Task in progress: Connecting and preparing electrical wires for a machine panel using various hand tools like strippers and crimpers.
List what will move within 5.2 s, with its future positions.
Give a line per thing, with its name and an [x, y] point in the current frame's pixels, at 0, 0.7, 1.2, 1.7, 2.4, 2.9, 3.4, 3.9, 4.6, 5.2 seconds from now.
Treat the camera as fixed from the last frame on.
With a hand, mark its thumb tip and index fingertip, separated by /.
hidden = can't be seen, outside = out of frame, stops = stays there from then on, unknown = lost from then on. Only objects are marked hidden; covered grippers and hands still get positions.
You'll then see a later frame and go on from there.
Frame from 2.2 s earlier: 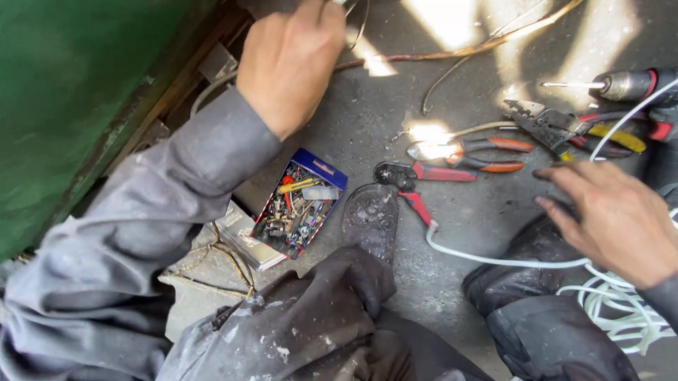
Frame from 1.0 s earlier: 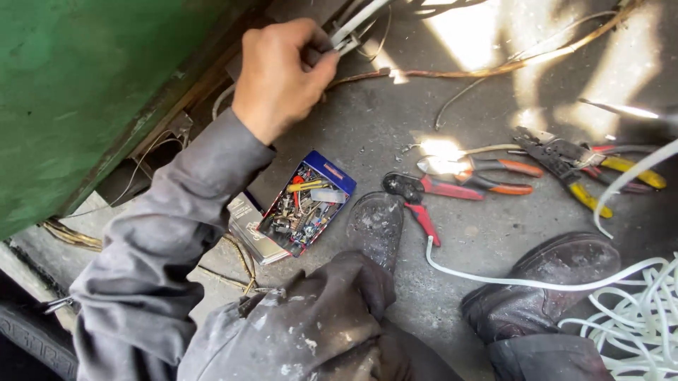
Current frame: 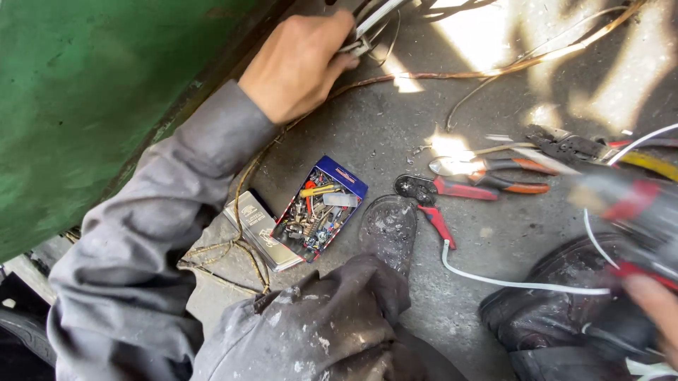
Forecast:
grey and red cordless drill: [646, 217] [459, 176] [450, 177] [451, 181] [450, 187] [452, 185] [449, 177] stops
metal terminal connector with cable: [358, 42] [375, 40] [377, 48] [380, 46] [379, 48] [379, 49] [384, 50] stops
left hand: [347, 55]/[340, 34] [347, 59]/[355, 50] [350, 56]/[354, 53] [353, 50]/[368, 44] [351, 49]/[364, 45] [351, 50]/[366, 45] [353, 57]/[366, 53] [355, 59]/[363, 56] [357, 59]/[367, 55] [361, 58]/[371, 54]
right hand: [602, 265]/[595, 241] [419, 196]/[418, 178] [425, 195]/[409, 185] [421, 207]/[405, 188] [411, 216]/[406, 195] [420, 210]/[415, 185] [411, 204]/[406, 181] stops

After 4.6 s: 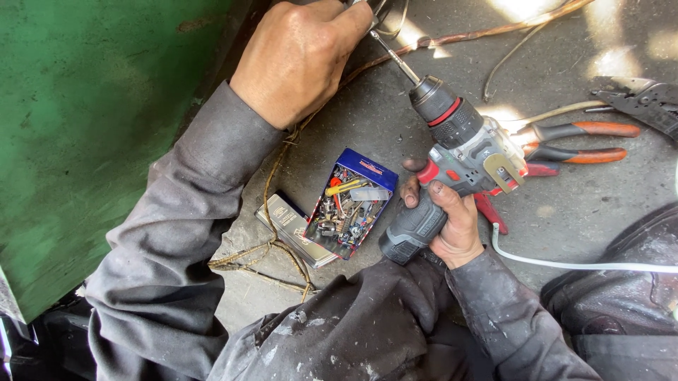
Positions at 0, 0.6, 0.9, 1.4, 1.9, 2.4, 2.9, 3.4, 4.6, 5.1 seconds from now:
grey and red cordless drill: [470, 155] [469, 155] [462, 162] [461, 165] [473, 168] [473, 161] [475, 160] [472, 162] [468, 168] [478, 164]
metal terminal connector with cable: [372, 18] [374, 19] [373, 23] [376, 18] [379, 19] [379, 17] [380, 18] [382, 18] [377, 5] [374, 16]
left hand: [341, 35]/[350, 27] [345, 33]/[354, 24] [345, 34]/[355, 27] [345, 31]/[359, 22] [350, 35]/[360, 25] [347, 35]/[356, 28] [348, 37]/[354, 33] [349, 41]/[356, 35] [352, 43]/[364, 35] [352, 37]/[350, 21]
right hand: [437, 187]/[428, 160] [435, 187]/[427, 159] [419, 186]/[411, 164] [412, 193]/[406, 175] [420, 190]/[418, 171] [440, 196]/[422, 178] [440, 190]/[424, 179] [434, 190]/[419, 179] [416, 190]/[408, 180] [433, 190]/[428, 167]

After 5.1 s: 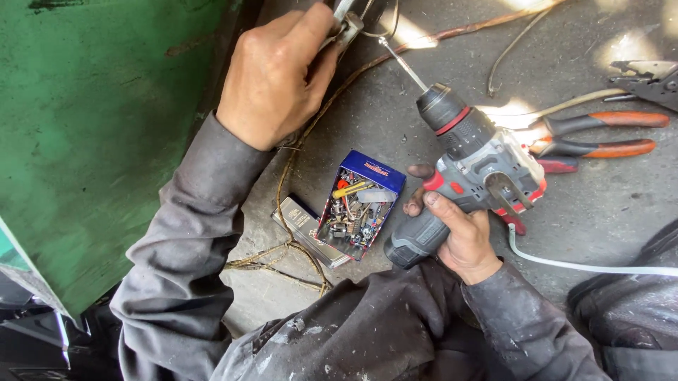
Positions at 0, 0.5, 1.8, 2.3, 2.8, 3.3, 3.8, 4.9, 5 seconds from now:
grey and red cordless drill: [477, 166] [470, 164] [450, 148] [439, 126] [471, 160] [604, 131] [658, 90] [579, 126] [579, 126]
short white wire: hidden hidden hidden hidden hidden [389, 129] [441, 111] [439, 99] [438, 93]
metal terminal connector with cable: [349, 26] [350, 30] [353, 26] [354, 16] [338, 29] [326, 26] [332, 48] stops
left hand: [329, 49]/[324, 34] [331, 47]/[321, 49] [331, 42]/[325, 35] [327, 37]/[331, 16] [322, 43]/[304, 21] [356, 80]/[365, 48] [390, 63]/[382, 25] [474, 158]/[493, 143] [482, 149]/[503, 136]
right hand: [430, 196]/[426, 170] [421, 194]/[410, 170] [413, 188]/[408, 174] [411, 181]/[410, 173] [427, 183]/[426, 157] [570, 142]/[563, 129] [608, 126]/[677, 110] [513, 249]/[532, 220] [506, 235]/[521, 196]

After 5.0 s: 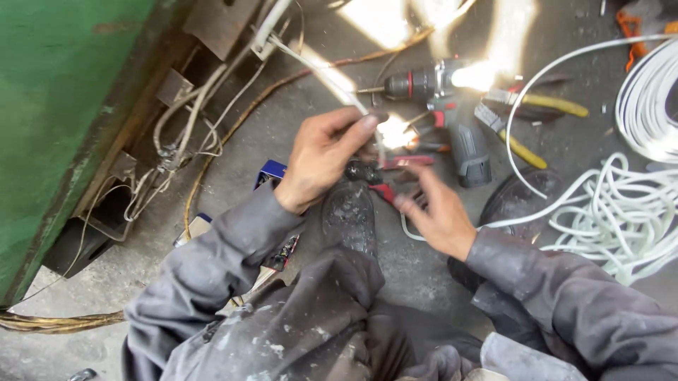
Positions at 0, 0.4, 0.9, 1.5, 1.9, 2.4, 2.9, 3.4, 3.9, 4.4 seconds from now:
short white wire: [334, 83] [378, 60] [416, 43] [301, 65] [286, 67] [309, 86] [304, 89] [310, 87] [368, 23] outside
metal terminal connector with cable: [263, 44] [263, 44] [263, 44] [263, 44] [263, 44] [263, 44] [263, 44] [263, 44] [254, 24] [247, 6]
left hand: [370, 120]/[381, 115] [319, 98]/[315, 90] [357, 85]/[350, 46] [391, 124]/[404, 99] [388, 118]/[390, 103] [394, 159]/[394, 137] [394, 161]/[391, 132] [373, 149]/[385, 119] [260, 31]/[254, 8] [253, 19]/[238, 16]
right hand: [397, 201]/[401, 171] [435, 84]/[422, 77] [459, 57]/[444, 42] [444, 121]/[442, 113] [427, 138]/[452, 94] [436, 130]/[458, 175] [433, 140]/[447, 143] [437, 136]/[429, 156] outside/[451, 7] [416, 41]/[423, 39]

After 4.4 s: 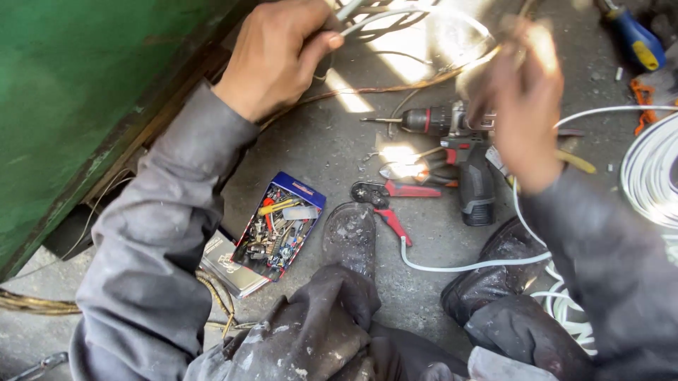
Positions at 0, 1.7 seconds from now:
long tangled white cable: [561, 302] [575, 249]
short white wire: [429, 11] [467, 58]
right hand: [481, 89]/[486, 88] [435, 252]/[421, 233]

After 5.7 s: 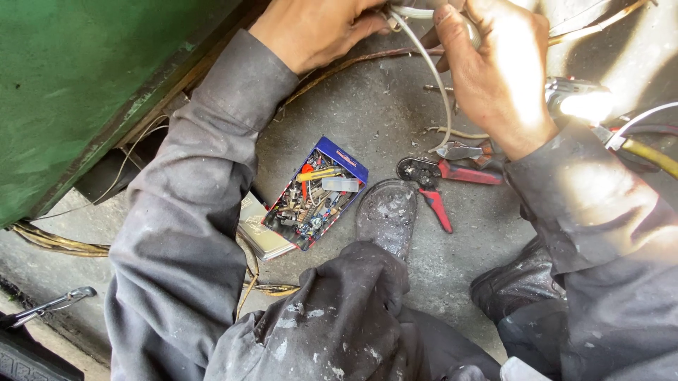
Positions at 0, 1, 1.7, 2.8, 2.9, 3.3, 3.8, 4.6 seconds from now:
orange-handled cutting pliers: [466, 151] [466, 151] [466, 151] [466, 151] [466, 151] [466, 151] [475, 157] [488, 165]
long tangled white cable: [461, 23] [512, 102] [540, 103] [450, 101] [452, 100] [458, 100] [467, 141] [596, 254]
short white wire: [436, 74] [476, 64] [504, 72] [463, 68] [464, 68] [473, 71] [428, 84] [428, 84]
metal terminal connector with cable: [390, 15] hidden [397, 4] [397, 12] [398, 11] [400, 9] [370, 20] [370, 20]
left hand: [383, 30]/[379, 4] [387, 10]/outside [397, 11]/[405, 2] [396, 4]/outside unknown
right hand: [445, 9]/[438, 16] [511, 129]/[506, 106] [584, 146]/[575, 135] [482, 148]/[467, 142] [478, 151]/[465, 145] [493, 152]/[493, 147] [618, 214]/[643, 204] [497, 182]/[504, 166]

